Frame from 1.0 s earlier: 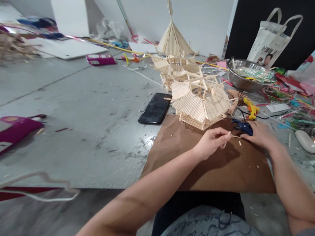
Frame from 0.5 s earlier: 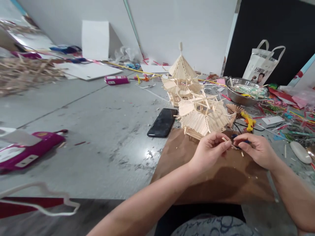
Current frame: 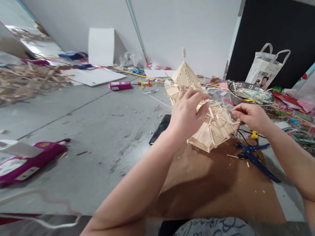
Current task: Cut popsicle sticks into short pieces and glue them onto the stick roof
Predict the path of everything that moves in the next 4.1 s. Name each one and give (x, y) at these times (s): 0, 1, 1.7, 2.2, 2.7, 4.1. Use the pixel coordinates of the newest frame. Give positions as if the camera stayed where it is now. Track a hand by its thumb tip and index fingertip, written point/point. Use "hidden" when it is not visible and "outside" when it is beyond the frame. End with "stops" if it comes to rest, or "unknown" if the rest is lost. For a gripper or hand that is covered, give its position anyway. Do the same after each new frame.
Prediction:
short thin wooden stick: (207, 102) (211, 105) (218, 108) (219, 110) (215, 104) (221, 108)
left hand: (207, 105)/(210, 102) (202, 107)/(206, 106) (215, 109)/(216, 109) (214, 108)/(215, 109) (208, 106)/(212, 103) (217, 108)/(218, 111)
right hand: (233, 115)/(232, 117) (219, 111)/(220, 112) (221, 110)/(220, 112) (223, 112)/(223, 113) (226, 109)/(226, 111) (223, 110)/(224, 112)

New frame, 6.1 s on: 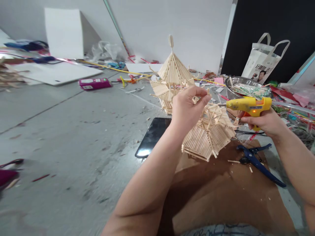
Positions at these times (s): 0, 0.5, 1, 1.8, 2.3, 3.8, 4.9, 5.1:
yellow hot glue gun: (251, 108) (239, 110) (237, 110) (238, 109) (236, 108) (254, 112) (255, 111) (255, 109)
right hand: (240, 119)/(241, 114) (229, 119)/(229, 114) (228, 119)/(228, 113) (229, 118)/(228, 114) (227, 117)/(227, 112) (245, 118)/(245, 120) (247, 117)/(247, 120) (246, 115)/(248, 120)

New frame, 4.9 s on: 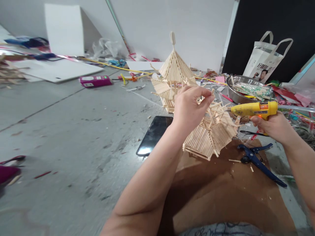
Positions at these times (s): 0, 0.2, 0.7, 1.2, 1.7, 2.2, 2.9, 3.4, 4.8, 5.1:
short thin wooden stick: (211, 96) (211, 96) (211, 96) (210, 96) (212, 100) (217, 105) (225, 108) (225, 109) (223, 112) (224, 112)
yellow hot glue gun: (258, 110) (258, 108) (241, 107) (244, 107) (270, 117) (259, 123) hidden hidden (263, 125) (263, 125)
left hand: (210, 97)/(211, 99) (210, 97)/(211, 99) (209, 96)/(210, 98) (209, 96)/(210, 98) (216, 100)/(216, 102) (219, 104)/(221, 107) (219, 108)/(219, 112) (218, 110)/(219, 110) (207, 98)/(209, 98) (208, 98)/(209, 99)
right hand: (249, 117)/(249, 120) (248, 114)/(251, 120) (231, 114)/(234, 115) (236, 113)/(239, 116) (269, 114)/(265, 122) (258, 116)/(257, 125) (225, 111)/(227, 110) (228, 111)/(227, 113) (227, 114)/(226, 116) (228, 113)/(225, 116)

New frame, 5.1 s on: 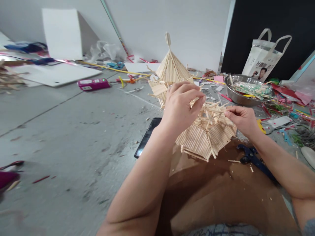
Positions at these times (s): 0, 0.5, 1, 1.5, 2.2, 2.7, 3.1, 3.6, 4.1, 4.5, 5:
short thin wooden stick: (221, 112) (220, 112) (221, 111) (220, 111) (219, 111) (217, 108) (210, 108) (210, 107) (218, 110) stops
left hand: (204, 98)/(205, 99) (204, 98)/(205, 99) (196, 93)/(200, 96) (191, 100)/(192, 103) (192, 108)/(190, 112) (191, 104)/(198, 106) (195, 107)/(202, 109) (195, 107)/(203, 110) (194, 108)/(196, 111) (194, 109)/(194, 114) (194, 110)/(194, 115)
right hand: (226, 114)/(223, 116) (225, 113)/(223, 117) (225, 113)/(224, 115) (224, 113)/(223, 115) (223, 113)/(222, 114) (224, 110)/(220, 110) (216, 111)/(210, 112) (217, 111)/(211, 112) (228, 112)/(226, 112) (225, 114)/(223, 116) (225, 114)/(223, 117)

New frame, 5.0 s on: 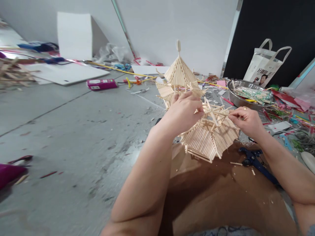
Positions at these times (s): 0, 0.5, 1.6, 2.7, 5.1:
left hand: (201, 112)/(200, 116) (200, 110)/(200, 115) (179, 148)/(180, 150) (190, 147)/(191, 143) unknown
right hand: (229, 117)/(227, 120) (229, 117)/(227, 119) (239, 153)/(239, 158) (256, 151)/(256, 144) (253, 155)/(251, 154)

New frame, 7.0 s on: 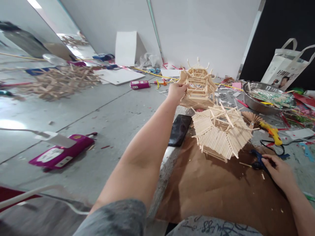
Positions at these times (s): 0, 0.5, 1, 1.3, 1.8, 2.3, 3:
left hand: (188, 86)/(188, 90) (189, 84)/(188, 88) (190, 84)/(188, 86) (190, 83)/(188, 87) (188, 85)/(188, 89) (188, 88)/(187, 94) (185, 96)/(185, 101)

